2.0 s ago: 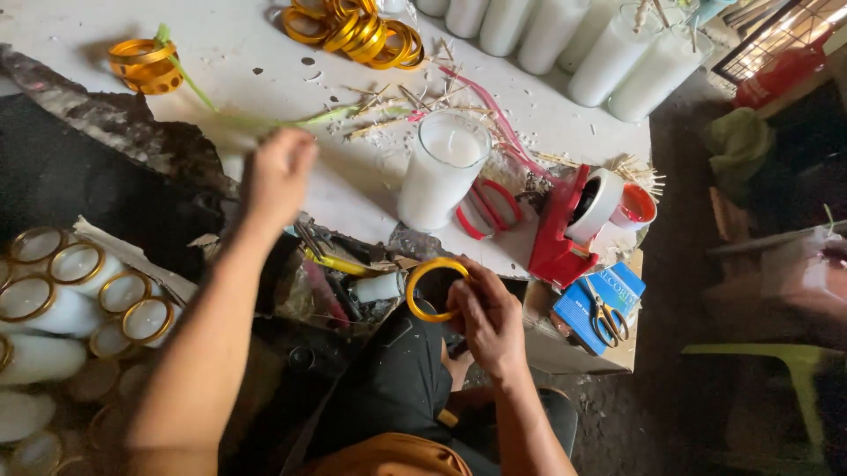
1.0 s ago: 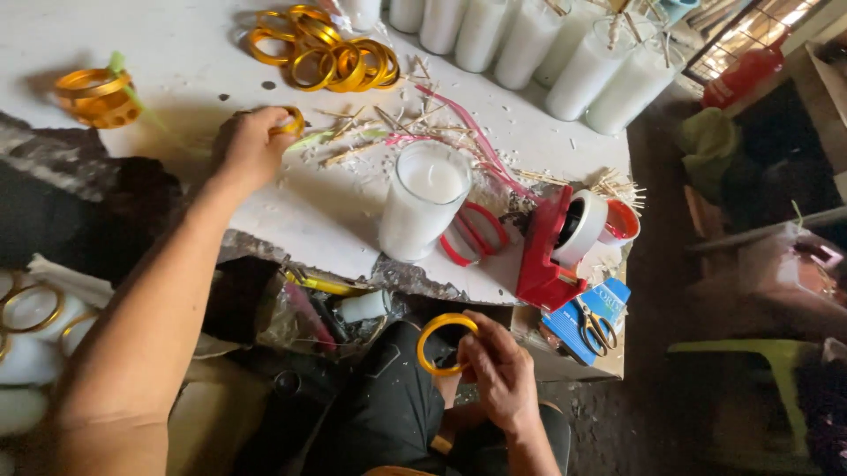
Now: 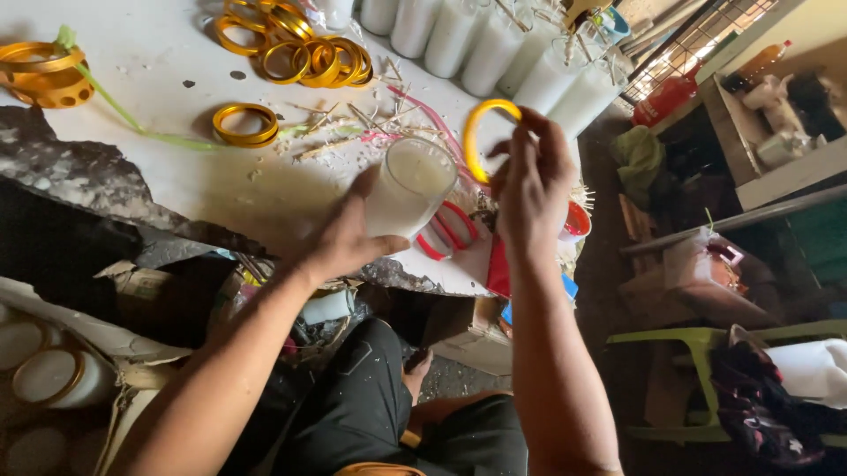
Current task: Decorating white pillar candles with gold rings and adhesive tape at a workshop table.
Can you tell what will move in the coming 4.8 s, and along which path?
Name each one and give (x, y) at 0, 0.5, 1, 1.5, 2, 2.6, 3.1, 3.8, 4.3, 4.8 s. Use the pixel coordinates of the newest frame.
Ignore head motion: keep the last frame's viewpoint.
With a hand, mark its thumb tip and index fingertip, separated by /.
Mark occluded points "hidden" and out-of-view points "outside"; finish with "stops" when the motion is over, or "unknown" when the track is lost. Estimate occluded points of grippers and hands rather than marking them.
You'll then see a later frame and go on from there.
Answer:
white candle in glass jar: (408, 193) (421, 199) (414, 197) (362, 200) (362, 223) (361, 220) (361, 223) (370, 229) (364, 218) (345, 214)
single gold ring: (494, 141) (431, 191) (535, 143) (469, 205) (407, 208) (426, 175) (366, 210) (435, 185) (356, 224) (455, 167)
left hand: (422, 248)/(390, 163) (432, 240)/(397, 175) (423, 247)/(391, 192) (373, 247)/(338, 154) (357, 268)/(311, 210) (356, 267)/(310, 213) (352, 271)/(310, 212) (362, 276)/(326, 225) (363, 267)/(296, 204) (344, 268)/(300, 207)
right hand: (524, 130)/(513, 108) (475, 186)/(502, 138) (529, 157)/(579, 121) (459, 226)/(508, 190) (398, 240)/(450, 191) (427, 194)/(452, 161) (369, 250)/(404, 183) (467, 177)/(454, 195) (361, 261)/(389, 195) (443, 180)/(487, 159)

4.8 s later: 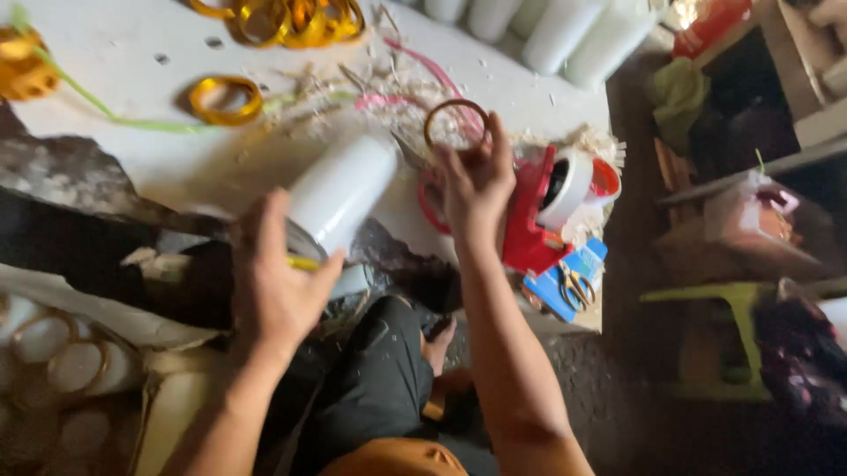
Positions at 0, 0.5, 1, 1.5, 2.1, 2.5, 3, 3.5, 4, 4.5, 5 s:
white candle in glass jar: (339, 193) (363, 199) (347, 196) (345, 194) (341, 196) (337, 202) (353, 208) (360, 207) (364, 220) (335, 234) (322, 250)
single gold ring: (457, 130) (346, 211) (454, 135) (372, 186) (371, 164) (454, 126) (363, 169) (426, 135) (453, 130) (346, 232) (441, 150)
left hand: (339, 254)/(283, 191) (366, 263)/(298, 195) (356, 245)/(284, 195) (347, 239)/(270, 183) (346, 248)/(280, 191) (355, 254)/(279, 191) (348, 258)/(301, 206) (365, 273)/(283, 211) (370, 276)/(315, 218) (346, 298)/(280, 247) (303, 321)/(276, 276)
right hand: (443, 147)/(493, 118) (353, 254)/(384, 175) (446, 161)/(494, 127) (374, 225)/(387, 192) (392, 200)/(410, 142) (444, 149)/(493, 114) (380, 209)/(387, 192) (440, 155)/(473, 118) (434, 150)/(470, 98) (356, 275)/(374, 196) (427, 173)/(476, 130)

